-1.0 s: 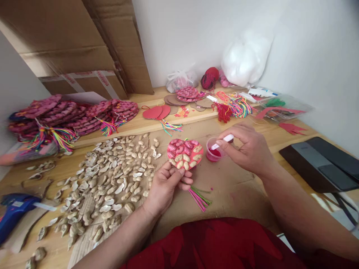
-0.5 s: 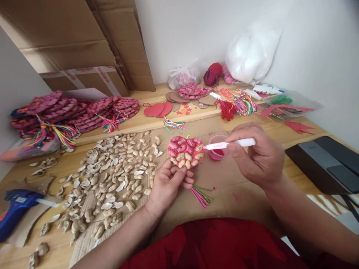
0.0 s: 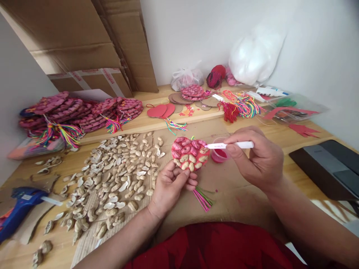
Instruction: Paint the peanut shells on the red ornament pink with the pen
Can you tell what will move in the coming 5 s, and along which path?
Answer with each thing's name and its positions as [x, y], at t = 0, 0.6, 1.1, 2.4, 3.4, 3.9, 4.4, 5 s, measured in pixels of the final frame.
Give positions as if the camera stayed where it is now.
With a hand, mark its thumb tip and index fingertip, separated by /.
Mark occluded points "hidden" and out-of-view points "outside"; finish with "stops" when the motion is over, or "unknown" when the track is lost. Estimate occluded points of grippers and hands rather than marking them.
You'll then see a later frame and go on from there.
red ornament with peanut shells and tassel: [190, 153] [187, 154] [185, 153] [185, 152] [180, 150] [183, 151] [185, 152] [186, 153]
white paint pen: [230, 146] [228, 149] [228, 149] [217, 157] [224, 151] [250, 140] [230, 145] [232, 144]
left hand: [191, 169]/[189, 167] [191, 169]/[192, 174] [191, 168]/[190, 172] [190, 165]/[191, 168] [188, 166]/[187, 167] [189, 167]/[188, 170] stops
right hand: [227, 147]/[226, 144] [226, 152]/[224, 147] [225, 154]/[224, 150] [218, 162]/[214, 157] [224, 156]/[222, 153] [247, 139]/[246, 138] [226, 143]/[226, 145] [228, 142]/[230, 142]

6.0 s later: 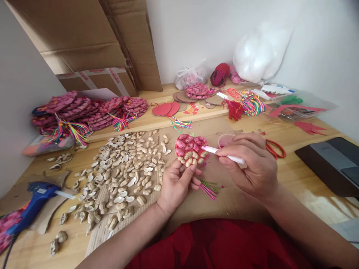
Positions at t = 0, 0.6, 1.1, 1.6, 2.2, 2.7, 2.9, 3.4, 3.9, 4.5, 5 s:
white paint pen: [223, 154] [222, 156] [223, 156] [223, 156] [228, 153] [229, 150] [226, 155] [223, 155] stops
right hand: [221, 158]/[218, 153] [221, 160]/[218, 156] [221, 158]/[219, 155] [222, 158]/[220, 155] [225, 155]/[223, 153] [228, 152]/[226, 150] [226, 155]/[224, 154] [221, 157]/[219, 155] [220, 158]/[219, 155] [221, 158]/[220, 155] [223, 154]/[221, 152]

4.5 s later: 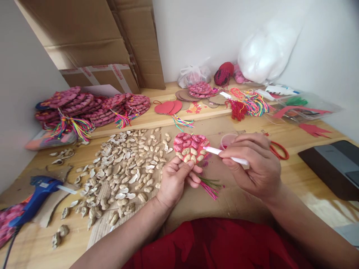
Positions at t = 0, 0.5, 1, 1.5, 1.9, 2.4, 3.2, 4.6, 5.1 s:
white paint pen: [226, 155] [227, 152] [231, 150] [230, 149] [234, 145] [240, 141] [244, 138] [239, 146] [235, 148]
right hand: [224, 157]/[223, 155] [227, 154]/[224, 152] [230, 152]/[227, 150] [231, 150]/[229, 149] [235, 147]/[233, 145] [238, 138]/[239, 138] [242, 135]/[242, 136] [236, 147]/[236, 145] [235, 149]/[234, 147]

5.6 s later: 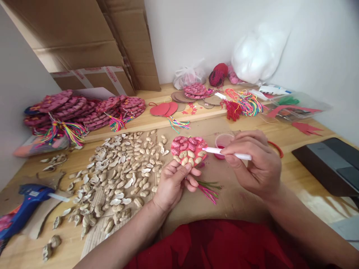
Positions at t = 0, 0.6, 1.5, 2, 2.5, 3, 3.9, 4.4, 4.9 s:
white paint pen: [227, 153] [225, 153] [229, 149] [233, 147] [234, 146] [232, 143] [235, 150] [230, 150] [232, 150]
right hand: [225, 155]/[223, 154] [225, 156]/[222, 155] [230, 151]/[228, 150] [232, 149]/[230, 149] [235, 148]/[232, 147] [229, 140]/[228, 142] [237, 149]/[233, 148] [232, 150]/[229, 149] [231, 151]/[229, 150]

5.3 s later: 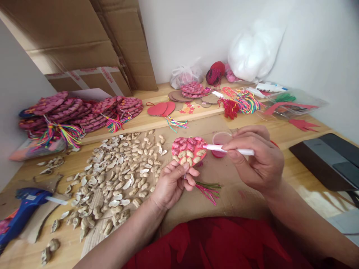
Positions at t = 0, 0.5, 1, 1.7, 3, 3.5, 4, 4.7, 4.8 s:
white paint pen: [228, 149] [236, 144] [236, 144] [236, 144] [236, 145] [237, 144] [237, 143] [232, 146] [233, 146]
right hand: [227, 152]/[224, 151] [236, 144]/[233, 143] [237, 146]/[234, 145] [237, 146]/[234, 144] [237, 145]/[234, 145] [236, 145]/[233, 145] [237, 144]/[233, 143] [231, 147]/[228, 147] [230, 148]/[227, 147]

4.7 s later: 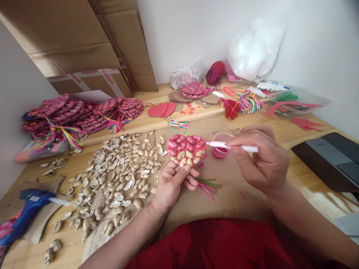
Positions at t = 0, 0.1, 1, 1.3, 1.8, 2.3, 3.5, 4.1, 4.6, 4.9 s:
red ornament with peanut shells and tassel: [187, 149] [187, 149] [185, 148] [188, 148] [191, 150] [189, 149] [192, 150] [194, 151] [195, 152] [192, 150]
white paint pen: [232, 146] [234, 146] [230, 142] [230, 142] [234, 138] [230, 153] [216, 161] [215, 159] [219, 156] [249, 138]
left hand: [192, 165]/[189, 168] [192, 165]/[189, 169] [193, 165]/[190, 166] [193, 164]/[189, 164] [195, 166]/[191, 164] [192, 164]/[189, 161] [197, 166]/[192, 166] [198, 167]/[194, 167] [197, 167]/[192, 169] [194, 164]/[190, 164]
right hand: [231, 148]/[229, 148] [231, 149]/[228, 148] [227, 138]/[228, 139] [226, 138]/[227, 139] [232, 137]/[233, 136] [231, 152]/[227, 151] [216, 162]/[212, 162] [216, 161]/[211, 159] [220, 157]/[215, 155] [249, 133]/[246, 134]

